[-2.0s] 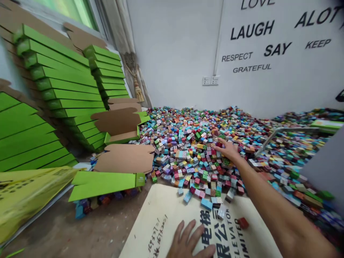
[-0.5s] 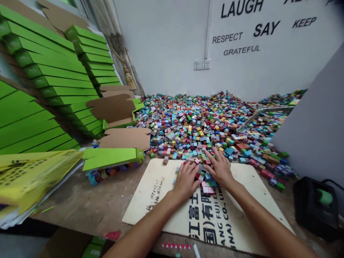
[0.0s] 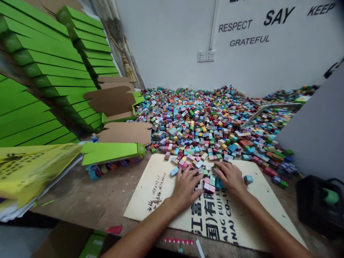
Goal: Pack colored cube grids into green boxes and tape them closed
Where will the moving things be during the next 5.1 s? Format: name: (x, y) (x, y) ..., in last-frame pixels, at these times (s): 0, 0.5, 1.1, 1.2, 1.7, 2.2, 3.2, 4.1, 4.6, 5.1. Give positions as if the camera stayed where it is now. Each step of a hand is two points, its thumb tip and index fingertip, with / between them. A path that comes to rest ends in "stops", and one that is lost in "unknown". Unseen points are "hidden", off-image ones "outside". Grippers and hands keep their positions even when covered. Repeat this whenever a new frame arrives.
colored cube grid: (209, 182) (200, 166) (196, 169) (197, 170) (192, 172) (193, 173) (202, 170) (206, 169) (200, 168) (202, 171)
left hand: (204, 192)/(205, 174) (191, 177)/(191, 162) (196, 182)/(195, 164) (199, 184)/(198, 166) (197, 186)/(195, 173) (192, 185)/(191, 182) (204, 180)/(199, 161) (208, 182)/(206, 164) (195, 173)/(190, 160) (203, 181)/(197, 160)
right hand: (215, 169)/(212, 163) (210, 170)/(209, 155) (204, 170)/(199, 166) (208, 173)/(202, 168) (195, 164)/(190, 159) (233, 180)/(233, 166) (210, 160)/(208, 154) (215, 177)/(212, 165) (216, 178)/(215, 166) unknown

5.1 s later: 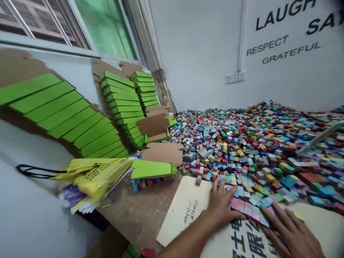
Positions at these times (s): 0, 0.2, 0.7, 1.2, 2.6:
colored cube grid: (246, 206) (253, 207) (244, 199) (245, 202) (261, 214)
left hand: (250, 220)/(238, 189) (250, 216)/(246, 196) (240, 204)/(235, 180) (232, 216)/(227, 185) (262, 232)/(260, 196)

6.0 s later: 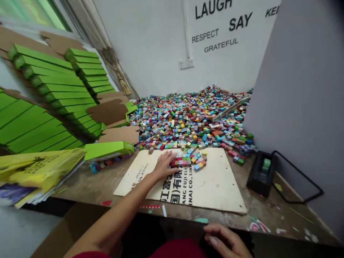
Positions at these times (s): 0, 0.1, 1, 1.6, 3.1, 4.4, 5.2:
colored cube grid: (182, 161) (177, 162) (171, 162) (170, 163) (174, 164) (172, 167) (170, 167)
left hand: (179, 169)/(176, 153) (171, 172)/(169, 156) (167, 173)/(170, 155) (165, 175)/(170, 156) (169, 178)/(172, 154) (171, 183)/(176, 157) (168, 183)/(172, 158)

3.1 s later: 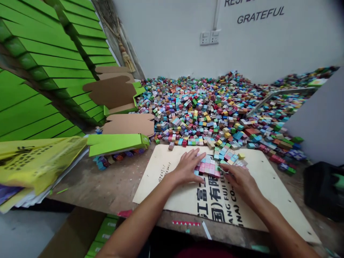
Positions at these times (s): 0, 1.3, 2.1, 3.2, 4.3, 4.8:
left hand: (206, 185)/(205, 154) (209, 191)/(209, 159) (205, 191)/(204, 159) (205, 189)/(202, 156) (209, 190)/(208, 161) (210, 190)/(208, 161)
right hand: (227, 173)/(220, 166) (216, 182)/(205, 179) (216, 185)/(207, 183) (222, 182)/(214, 179) (238, 184)/(229, 174) (230, 195)/(224, 184)

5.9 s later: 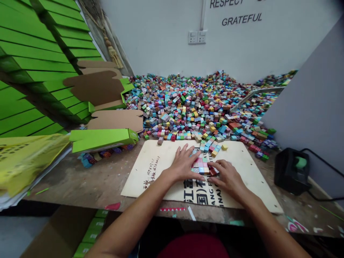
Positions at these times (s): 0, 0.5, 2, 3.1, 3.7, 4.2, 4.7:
colored cube grid: (198, 164) (198, 163) (191, 166) stops
small bunch of teal and pink cubes: hidden hidden hidden hidden (216, 148) (223, 175) (223, 183)
left hand: (204, 183)/(201, 153) (207, 176)/(203, 156) (198, 181)/(201, 167) (203, 181)/(204, 163) stops
right hand: (211, 176)/(208, 164) (216, 162)/(215, 155) (206, 152)/(202, 149) (212, 157)/(208, 155) (222, 151)/(217, 145) (232, 176)/(227, 171) (220, 188)/(219, 170)

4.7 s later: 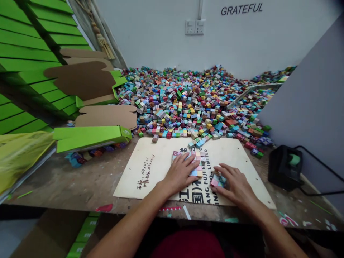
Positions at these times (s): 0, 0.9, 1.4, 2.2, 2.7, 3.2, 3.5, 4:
small bunch of teal and pink cubes: (218, 181) (208, 177) (209, 177) (214, 173) (218, 170) (213, 175) (213, 176) (212, 169)
left hand: (199, 179)/(201, 162) (197, 183)/(207, 171) (194, 179)/(206, 173) (194, 177)/(204, 173) (206, 186)/(208, 159) (209, 183)/(208, 161) (210, 181)/(211, 177) (208, 179)/(212, 178)
right hand: (216, 186)/(215, 168) (205, 185)/(206, 171) (209, 186)/(204, 182) (215, 180)/(212, 172) (220, 173)/(214, 167) (213, 179)/(209, 173) (215, 182)/(211, 173) (215, 169)/(211, 161)

